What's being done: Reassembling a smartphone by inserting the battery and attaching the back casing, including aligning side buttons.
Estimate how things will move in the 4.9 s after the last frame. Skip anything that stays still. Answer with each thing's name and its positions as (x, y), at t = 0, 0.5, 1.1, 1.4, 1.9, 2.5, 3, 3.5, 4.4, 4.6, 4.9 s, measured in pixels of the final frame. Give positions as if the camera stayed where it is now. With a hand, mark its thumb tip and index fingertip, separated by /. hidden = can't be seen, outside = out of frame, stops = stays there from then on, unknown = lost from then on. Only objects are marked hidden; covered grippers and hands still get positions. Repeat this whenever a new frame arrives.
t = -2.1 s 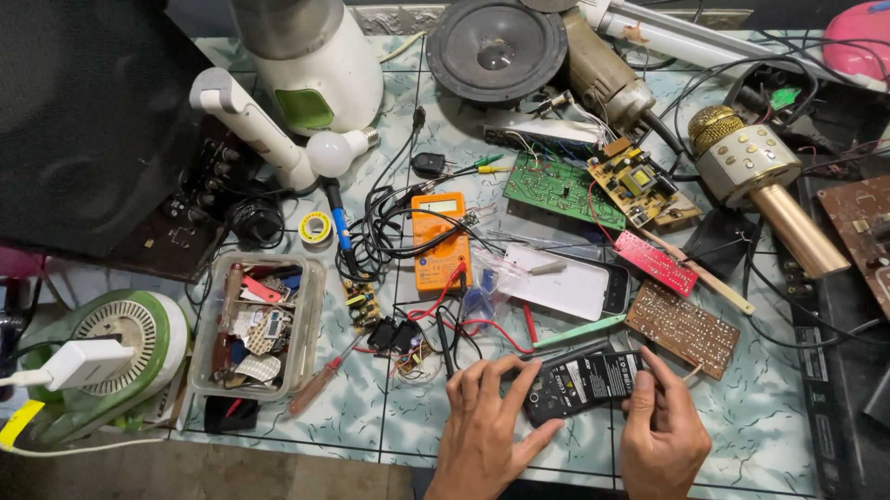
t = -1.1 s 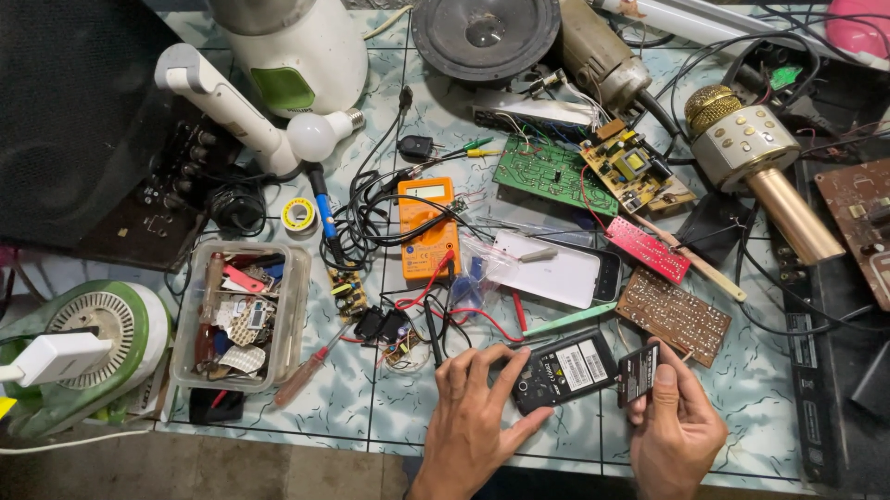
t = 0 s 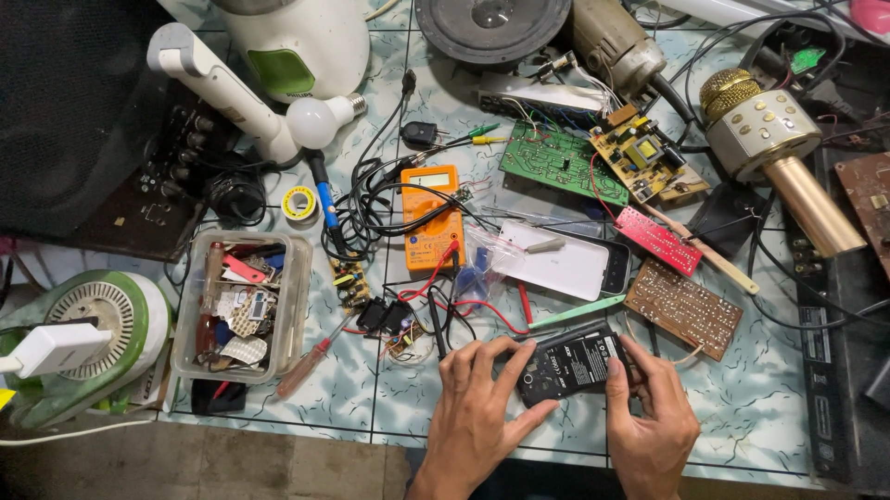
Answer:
black smartphone body: (570, 365) (571, 367) (571, 365) (567, 366) (567, 365) (566, 364) (567, 366) (575, 366) (578, 389) (575, 394) (573, 397)
black phone battery: (587, 360) (582, 362) (583, 361) (581, 361) (583, 361) (581, 359) (584, 361) (589, 363) (591, 396) (589, 401) (589, 410)
left hand: (556, 402)/(530, 345) (557, 405)/(532, 345) (558, 406)/(534, 347) (557, 407)/(556, 361) (548, 413)/(539, 355) (540, 399)/(539, 357) (534, 398)/(539, 360) (574, 410)/(555, 349) (567, 408)/(581, 372) (568, 411)/(578, 368) (558, 398)/(543, 336)
right hand: (611, 365)/(623, 337) (602, 366)/(614, 339) (610, 374)/(623, 344) (604, 382)/(611, 355) (618, 380)/(625, 352) (599, 376)/(611, 351) (603, 382)/(611, 358) (603, 377)/(626, 342) (621, 394)/(614, 376) (612, 407)/(600, 378) (609, 423)/(589, 402)

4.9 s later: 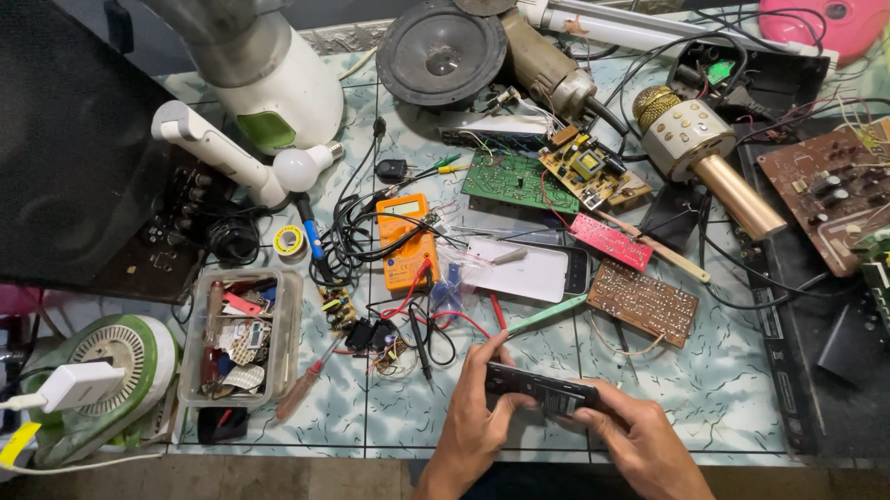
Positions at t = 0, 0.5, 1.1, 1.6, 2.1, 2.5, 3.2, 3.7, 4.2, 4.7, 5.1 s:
black smartphone body: (542, 390) (543, 399) (537, 392) (532, 385) (537, 382) (537, 382) (535, 378) (535, 381) (535, 391) (517, 383) (517, 384)
black phone battery: (558, 400) (554, 409) (551, 403) (541, 396) (543, 393) (543, 393) (549, 391) (551, 394) (550, 403) (531, 396) (531, 395)
left hand: (527, 391)/(507, 334) (520, 393)/(517, 338) (529, 395)/(499, 328) (555, 426)/(469, 340) (562, 424)/(474, 335) (558, 422)/(475, 332) (520, 400)/(476, 332) (523, 402)/(514, 363) (520, 411)/(516, 372) (488, 394)/(497, 360) (487, 393)/(501, 369)
right hand: (579, 412)/(562, 396) (579, 432)/(560, 422) (580, 422)/(558, 402) (570, 420)/(559, 394) (577, 414)/(565, 387) (577, 418)/(565, 388) (584, 417)/(572, 385) (578, 417)/(570, 388) (568, 427)/(560, 406) (536, 450)/(567, 386) (543, 451)/(568, 386)

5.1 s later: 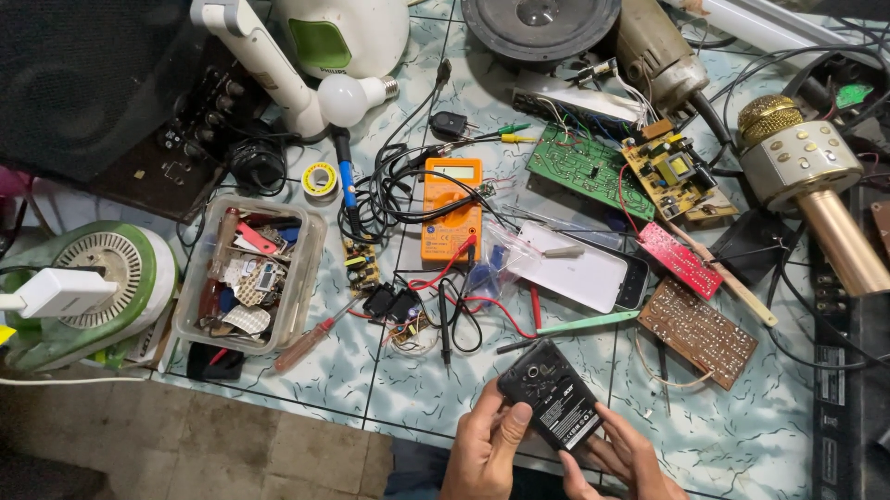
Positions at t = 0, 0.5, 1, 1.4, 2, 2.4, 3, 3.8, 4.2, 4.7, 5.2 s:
left hand: (524, 404)/(537, 378) (526, 414)/(531, 383) (515, 407)/(526, 387) (507, 399)/(513, 368) (511, 390)/(525, 370) (515, 391)/(524, 377) (514, 392)/(525, 380) (509, 386)/(505, 343) (511, 386)/(510, 347) (510, 387)/(505, 345) (517, 390)/(502, 341)
right hand: (560, 469)/(600, 407) (559, 466)/(600, 407) (576, 474)/(608, 409) (603, 452)/(601, 420) (597, 421)/(594, 417) (589, 421)/(590, 403) (586, 423)/(589, 400) (586, 426)/(589, 401) (589, 428)/(589, 405) (588, 417)/(587, 392) (583, 428)/(598, 384)

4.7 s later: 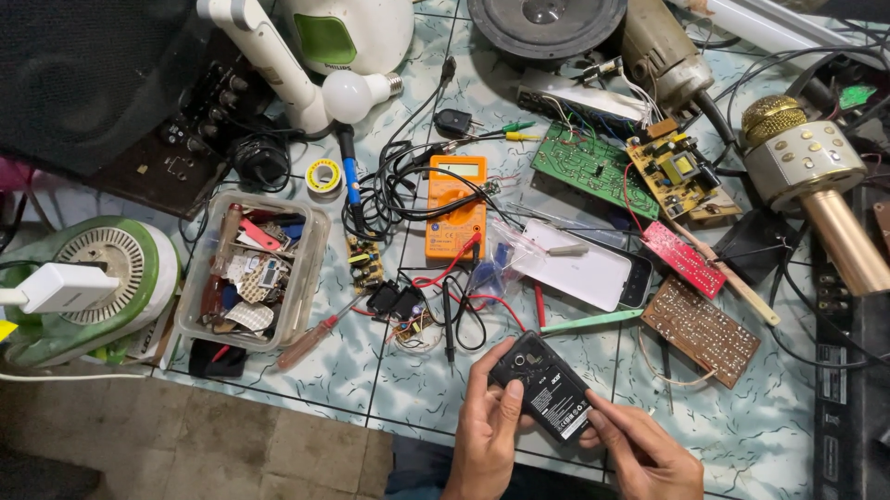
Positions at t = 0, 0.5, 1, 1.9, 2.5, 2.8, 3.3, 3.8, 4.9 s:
black phone battery: (558, 403) (561, 406) (565, 412) (569, 417) (567, 414) (561, 413) (551, 406) (548, 405) (544, 397)
white phone back cover: (578, 265) (578, 265) (578, 265) (578, 265) (578, 265) (578, 265) (578, 265) (574, 270) (606, 351)
left hand: (516, 385)/(511, 344) (524, 389)/(508, 340) (535, 400)/(508, 338) (542, 398)/(525, 345) (555, 402)/(544, 367) (550, 390)/(544, 368) (526, 379)/(529, 366) (524, 379)/(527, 367) (520, 375)/(519, 360)
right hand: (594, 416)/(593, 392) (589, 427)/(605, 384) (593, 435)/(590, 405) (593, 434)/(584, 411) (581, 434)/(580, 413) (575, 434)/(569, 409) (629, 365)/(622, 354) (581, 320)/(590, 303) (655, 371)/(663, 362)

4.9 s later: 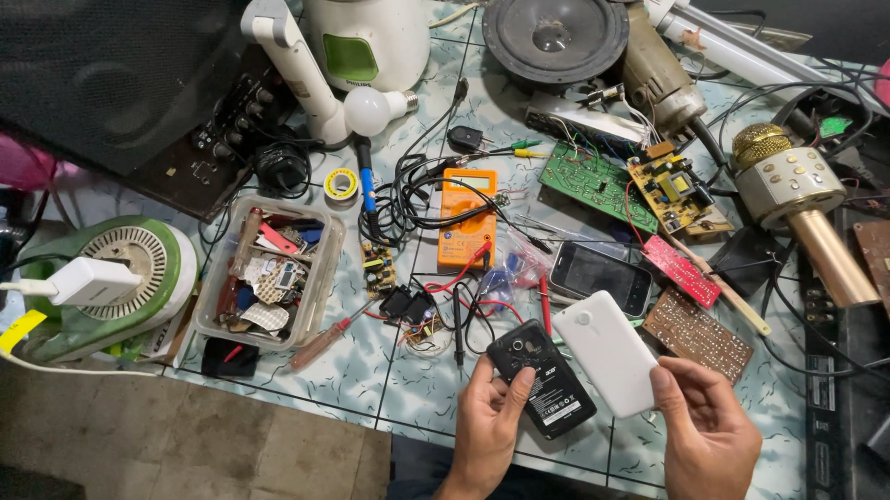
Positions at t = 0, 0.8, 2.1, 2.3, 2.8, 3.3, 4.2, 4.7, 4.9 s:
black smartphone body: (541, 379) (537, 372) (546, 387) hidden hidden hidden (533, 395) (518, 403) (533, 398)
white phone back cover: (609, 353) (596, 376) (553, 382) (554, 382) (550, 379) (545, 382) (546, 398) (534, 407) (548, 402)
left hand: (530, 374)/(527, 361) (526, 372)/(529, 352) (528, 379)/(533, 372) (529, 377)/(529, 381) (528, 379)/(524, 386) (515, 374)/(529, 356) (554, 424)/(524, 353) (542, 433)/(520, 356) (556, 431)/(548, 356)
right hand: (657, 371)/(664, 363) (640, 394)/(636, 371) (599, 400)/(603, 380) (598, 401)/(600, 382) (582, 409)/(592, 385) (573, 423)/(589, 392) (545, 463)/(553, 402) (539, 471)/(540, 405) (548, 464)/(553, 403)

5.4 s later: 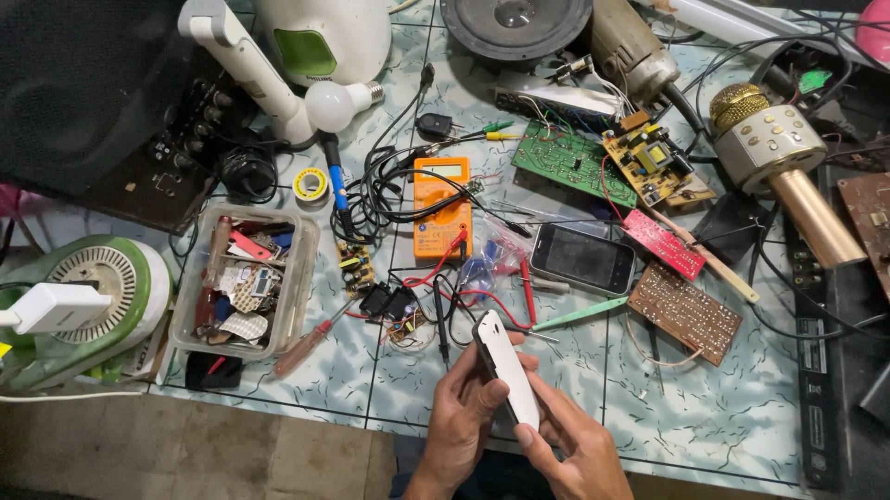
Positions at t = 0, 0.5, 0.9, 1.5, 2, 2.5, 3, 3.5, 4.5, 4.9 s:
black smartphone body: (491, 369) (483, 374) (467, 369) (464, 371) (468, 370) (469, 367) (467, 369) (482, 368) (495, 369) (492, 367)
white phone back cover: (509, 369) (501, 370) (487, 369) (485, 369) (489, 368) (488, 366) (485, 366) (494, 369) (505, 369) (503, 368)
small brown circuit board: (684, 312) (684, 312) (683, 304) (701, 298) stops
green tweezers: (581, 312) (581, 312) (581, 312) (581, 312) (579, 318) (579, 333) (578, 342) stops
tiny white side button: hidden hidden hidden hidden hidden hidden hidden hidden (607, 308) (551, 381)
left hand: (505, 381)/(516, 340) (499, 376)/(504, 333) (479, 370)/(484, 327) (477, 369)/(482, 327) (480, 367)/(484, 327) (482, 366)/(488, 326) (479, 368)/(487, 328) (493, 376)/(482, 319) (514, 381)/(494, 322) (513, 381)/(489, 325)
right hand: (520, 428)/(523, 371) (527, 440)/(530, 377) (655, 345)/(670, 318) (696, 321)/(713, 312) (619, 321)/(610, 300) (612, 346)/(616, 325) (633, 304)/(612, 303) (610, 311)/(617, 302) (608, 321)/(611, 310) (559, 395)/(553, 371)

